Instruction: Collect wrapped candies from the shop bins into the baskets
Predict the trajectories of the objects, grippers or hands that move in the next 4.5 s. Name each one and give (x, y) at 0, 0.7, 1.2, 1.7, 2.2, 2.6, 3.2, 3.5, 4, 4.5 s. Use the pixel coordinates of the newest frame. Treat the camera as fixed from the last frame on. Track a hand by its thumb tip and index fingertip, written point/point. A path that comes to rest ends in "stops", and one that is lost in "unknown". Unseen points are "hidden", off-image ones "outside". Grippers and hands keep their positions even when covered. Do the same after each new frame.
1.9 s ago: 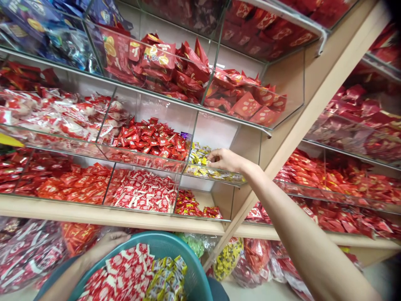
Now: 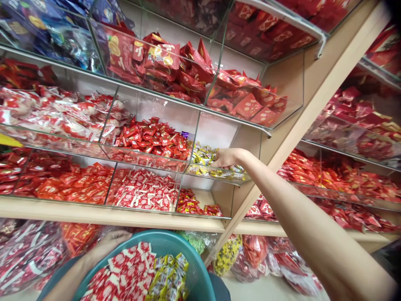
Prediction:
teal plastic basket: (143, 274) (144, 272) (143, 275) (142, 276) (142, 281) (140, 297) outside outside outside outside
handful of yellow wrapped candies: hidden hidden (212, 159) (213, 158) (220, 154) (219, 157) (169, 267) (169, 267) (167, 254) (162, 251)
right hand: (206, 171)/(220, 169) (208, 172)/(214, 166) (205, 173)/(211, 169) (207, 171)/(213, 169) (212, 162)/(218, 162) (212, 168)/(214, 170) (173, 279)/(174, 270) (173, 276)/(173, 268) (171, 259)/(170, 250) (164, 259)/(163, 248)

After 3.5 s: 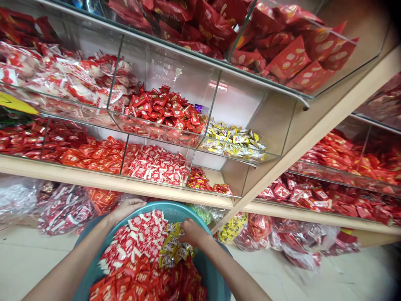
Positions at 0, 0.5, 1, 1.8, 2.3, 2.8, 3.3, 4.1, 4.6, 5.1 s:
teal plastic basket: (152, 259) (151, 257) (149, 256) (149, 253) (156, 236) (158, 226) (158, 227) (159, 225) stops
handful of yellow wrapped candies: (179, 231) (177, 221) (173, 218) (177, 225) hidden hidden hidden hidden hidden hidden
handful of yellow wrapped candies: hidden hidden hidden hidden hidden hidden (212, 120) (218, 130) (224, 118) (214, 127)
right hand: (182, 238)/(182, 232) (181, 225)/(179, 218) (174, 224)/(173, 216) (175, 228)/(182, 220) (232, 129)/(228, 124) (209, 130)/(209, 128) (219, 125)/(213, 119) (208, 138)/(226, 135) (219, 126)/(223, 122) (216, 137)/(212, 133)

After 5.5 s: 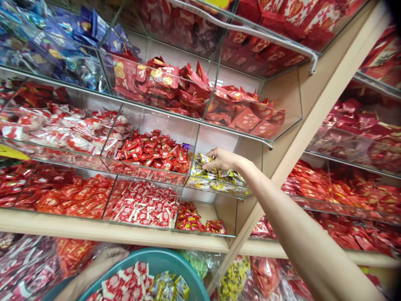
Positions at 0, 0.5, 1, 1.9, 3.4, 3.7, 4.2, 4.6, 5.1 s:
handful of yellow wrapped candies: (207, 161) (207, 168) (207, 168) (202, 169) (203, 166) (205, 168) (204, 169) (211, 171) (213, 171)
right hand: (201, 169)/(204, 166) (203, 177)/(205, 175) (205, 175)/(207, 173) (199, 177)/(203, 176) (200, 172)/(202, 173) (204, 176)/(207, 175) (201, 179)/(211, 173) (209, 180)/(217, 178) (210, 181)/(216, 179)

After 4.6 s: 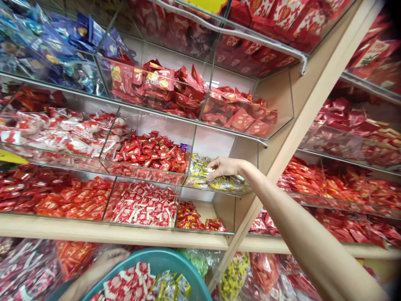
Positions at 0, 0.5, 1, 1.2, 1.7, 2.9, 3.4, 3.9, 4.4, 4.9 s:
teal plastic basket: (145, 284) (145, 286) (143, 289) (143, 290) outside outside outside outside stops
handful of yellow wrapped candies: (209, 171) (211, 170) (210, 171) (210, 165) (197, 210) outside outside outside hidden hidden
right hand: (207, 179)/(215, 177) (209, 180)/(214, 178) (206, 181)/(213, 179) (206, 173)/(212, 174) (193, 225)/(196, 222) outside outside outside/(173, 297) outside outside

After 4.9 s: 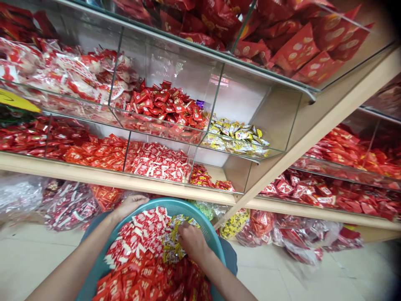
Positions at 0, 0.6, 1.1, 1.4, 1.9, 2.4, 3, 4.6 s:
teal plastic basket: (152, 258) (152, 258) (159, 238) (161, 230) (162, 223) (162, 223) (162, 224) (161, 226)
handful of yellow wrapped candies: hidden hidden hidden hidden (225, 129) (235, 123) (224, 128) hidden
right hand: (186, 234)/(181, 234) (173, 241)/(172, 236) (197, 197)/(194, 190) (234, 128)/(231, 127) (227, 138)/(224, 136) (233, 124)/(233, 124) (218, 138)/(225, 131) unknown

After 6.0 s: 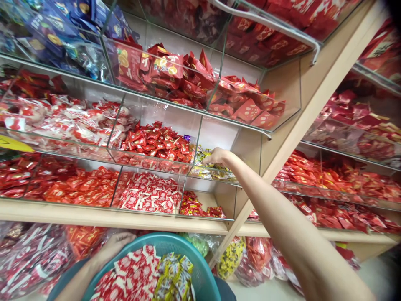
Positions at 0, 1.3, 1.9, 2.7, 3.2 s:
teal plastic basket: (149, 276) (144, 290) outside outside outside
handful of yellow wrapped candies: (208, 158) (218, 152) (181, 270) outside (162, 295)
right hand: (199, 165)/(209, 163) (206, 156)/(221, 154) (179, 286)/(187, 279) outside/(163, 293) outside/(168, 287)

